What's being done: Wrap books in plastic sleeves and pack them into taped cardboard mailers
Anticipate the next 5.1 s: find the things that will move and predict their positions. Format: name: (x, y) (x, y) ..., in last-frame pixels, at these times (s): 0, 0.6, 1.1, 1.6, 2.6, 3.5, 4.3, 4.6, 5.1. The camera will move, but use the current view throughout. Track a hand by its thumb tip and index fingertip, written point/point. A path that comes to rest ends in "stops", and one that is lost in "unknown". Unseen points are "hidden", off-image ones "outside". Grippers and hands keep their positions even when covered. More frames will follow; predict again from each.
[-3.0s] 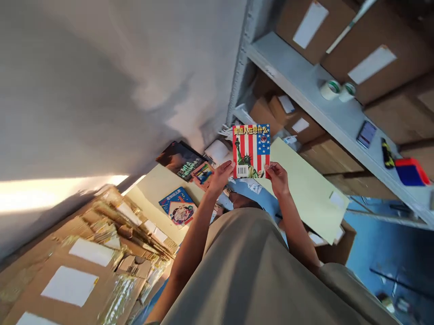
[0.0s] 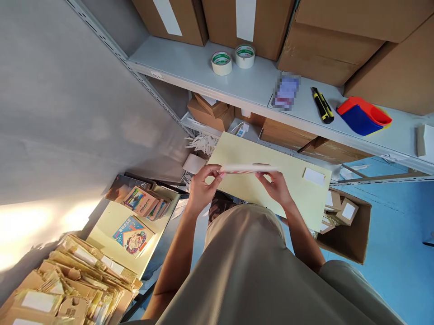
American flag book: (248, 169) (242, 178) (238, 169) (235, 169) (239, 164) (229, 152) stops
translucent white wrapping sheet: hidden hidden hidden hidden hidden (203, 157) (205, 163) (210, 167) (209, 168)
left hand: (225, 174)/(224, 171) (217, 176)/(209, 186) (220, 167)/(218, 177) (197, 159)/(218, 167) (221, 168)/(219, 164) (218, 157)/(222, 154) (204, 172)/(206, 172) (209, 174)/(211, 174) (210, 179)/(211, 179)
right hand: (253, 174)/(251, 170) (261, 176)/(266, 166) (256, 168)/(258, 174) (256, 173)/(253, 167) (254, 165)/(249, 163) (236, 154)/(238, 158) (210, 168)/(210, 169) (216, 171)/(215, 172) unknown

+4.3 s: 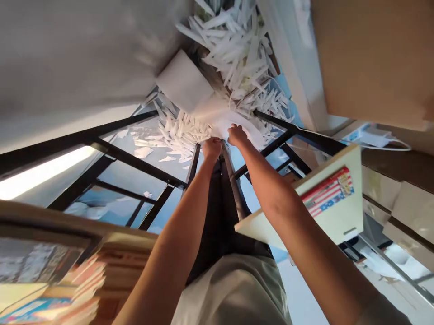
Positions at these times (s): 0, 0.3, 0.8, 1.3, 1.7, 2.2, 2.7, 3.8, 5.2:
American flag book: (327, 191) (327, 191) (327, 191) (327, 191) (327, 191) (327, 191) (327, 191) (327, 191) (314, 190)
translucent white wrapping sheet: (227, 125) (225, 122) (221, 120) (224, 129) (257, 216) hidden hidden (317, 236) (312, 232)
left hand: (218, 144)/(220, 139) (218, 136)/(220, 134) (216, 142)/(215, 139) (222, 159)/(219, 149) (238, 238)/(245, 227) unknown

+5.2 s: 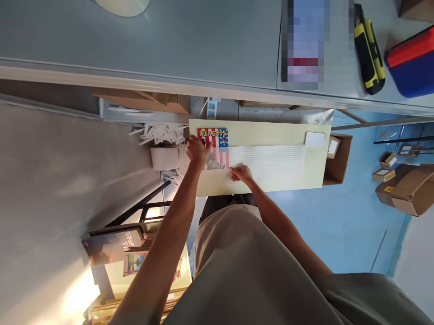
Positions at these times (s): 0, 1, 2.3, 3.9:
American flag book: (214, 148) (285, 163) (271, 160) (250, 163)
translucent white wrapping sheet: (254, 167) (249, 164) (237, 164) (229, 158)
left hand: (210, 143)/(196, 137) (280, 157)/(269, 155) (261, 156)/(257, 153) (280, 173)/(280, 160)
right hand: (228, 168)/(232, 176) (276, 166)/(269, 172) (299, 167)/(298, 170) (280, 149)/(280, 149)

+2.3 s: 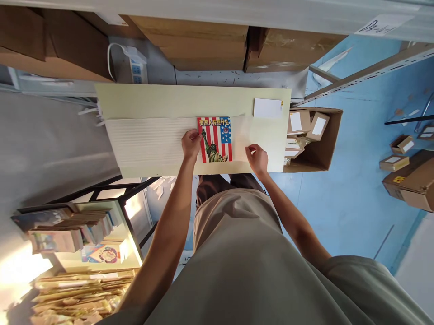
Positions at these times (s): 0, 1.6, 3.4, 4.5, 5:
American flag book: (216, 139) (183, 143) stops
translucent white wrapping sheet: (178, 144) (174, 138) (169, 140) (162, 144) (162, 144)
yellow and black utility knife: outside outside outside outside (193, 152)
left hand: (201, 134)/(198, 130) (226, 155)/(225, 139) (214, 164)/(216, 172) (138, 34)/(153, 27) (178, 155)/(174, 139)
right hand: (245, 147)/(246, 151) (222, 124)/(225, 125) (202, 156)/(197, 153) outside (197, 158)/(202, 152)

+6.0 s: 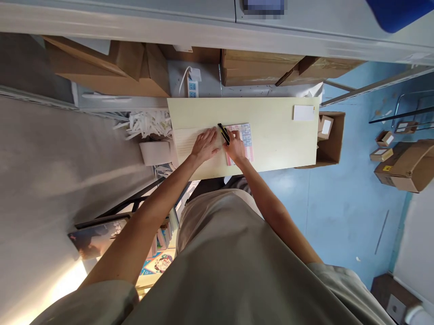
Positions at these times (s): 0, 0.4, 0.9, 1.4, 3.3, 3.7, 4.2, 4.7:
American flag book: (239, 144) (239, 144) (239, 144) (239, 144) (240, 144) (253, 141) (306, 115) (267, 129)
translucent white wrapping sheet: (212, 147) (212, 147) (212, 147) (212, 147) (236, 144) (250, 141) (292, 112) (260, 129)
yellow and black utility knife: (225, 135) (226, 138) (233, 169) (250, 159) outside stops
left hand: (217, 149)/(218, 132) (219, 148)/(219, 131) (218, 149)/(219, 131) (225, 151)/(226, 135) (230, 151)/(227, 145) (243, 143)/(240, 141) (275, 126)/(265, 126) (259, 133)/(256, 139)
right hand: (228, 143)/(226, 130) (230, 146)/(224, 134) (236, 174)/(229, 174) (256, 167)/(250, 156) (244, 146)/(246, 147) (251, 141)/(257, 144) (311, 121)/(295, 121) (270, 129)/(266, 126)

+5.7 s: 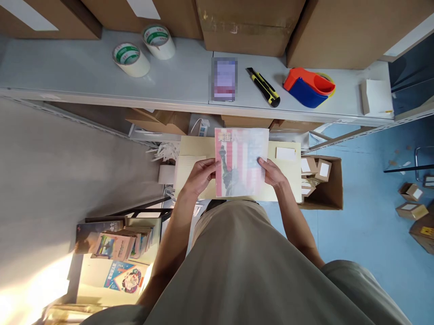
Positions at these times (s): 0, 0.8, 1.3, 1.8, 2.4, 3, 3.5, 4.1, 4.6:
American flag book: (240, 162) (213, 166) (191, 158) (194, 154) (197, 156) stops
translucent white wrapping sheet: (242, 162) (213, 165) (191, 158) (194, 154) (197, 156) stops
flattened cardboard box with white labels: hidden hidden hidden hidden outside outside outside outside (145, 318)
left hand: (221, 162)/(219, 168) (206, 169)/(205, 171) (183, 163)/(184, 161) (187, 165)/(187, 157) (157, 255)/(159, 243) outside outside outside outside
right hand: (259, 159)/(251, 165) (227, 165)/(230, 158) (197, 162)/(200, 157) (199, 160)/(204, 159) (163, 234)/(169, 224) outside outside outside (181, 317)/(189, 289)

